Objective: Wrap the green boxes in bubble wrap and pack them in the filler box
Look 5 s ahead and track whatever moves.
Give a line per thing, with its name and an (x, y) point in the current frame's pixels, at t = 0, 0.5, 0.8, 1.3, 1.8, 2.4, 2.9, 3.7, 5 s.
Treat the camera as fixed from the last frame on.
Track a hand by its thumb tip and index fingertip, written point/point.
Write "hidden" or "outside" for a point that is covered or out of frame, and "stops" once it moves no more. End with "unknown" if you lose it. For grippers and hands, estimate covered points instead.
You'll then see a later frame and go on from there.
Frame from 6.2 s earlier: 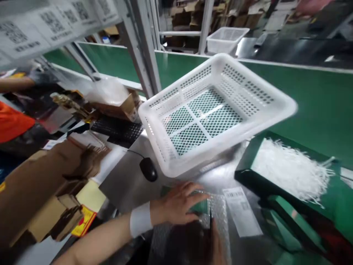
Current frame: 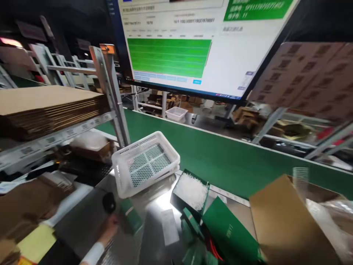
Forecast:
long green box: (131, 216) (122, 210) (138, 205) (124, 208) (119, 210) (119, 212) (127, 210) (131, 216) (123, 210)
bubble wrap sheet: hidden hidden (128, 230) (128, 238) (123, 244) (121, 245) (122, 235) (126, 238) (119, 236)

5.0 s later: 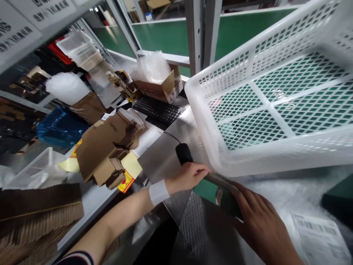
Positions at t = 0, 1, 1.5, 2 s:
long green box: (218, 193) (226, 199) (222, 212) (218, 212)
bubble wrap sheet: (212, 225) (214, 226) (215, 229) (214, 233)
left hand: (207, 172)/(211, 177) (211, 206)/(221, 181) (204, 219)/(210, 210) (204, 238)/(213, 224)

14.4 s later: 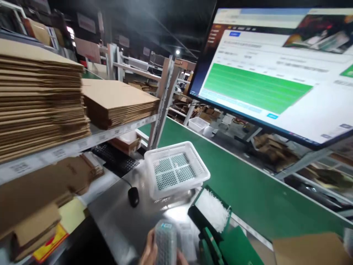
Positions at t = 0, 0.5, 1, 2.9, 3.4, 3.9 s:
small flat green box: hidden hidden hidden (153, 236) (154, 238) (189, 235)

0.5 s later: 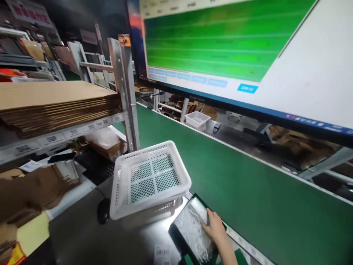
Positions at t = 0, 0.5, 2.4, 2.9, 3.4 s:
small flat green box: hidden hidden (114, 264) outside (161, 264)
right hand: (207, 223)/(208, 209) (209, 226)/(200, 212) unknown

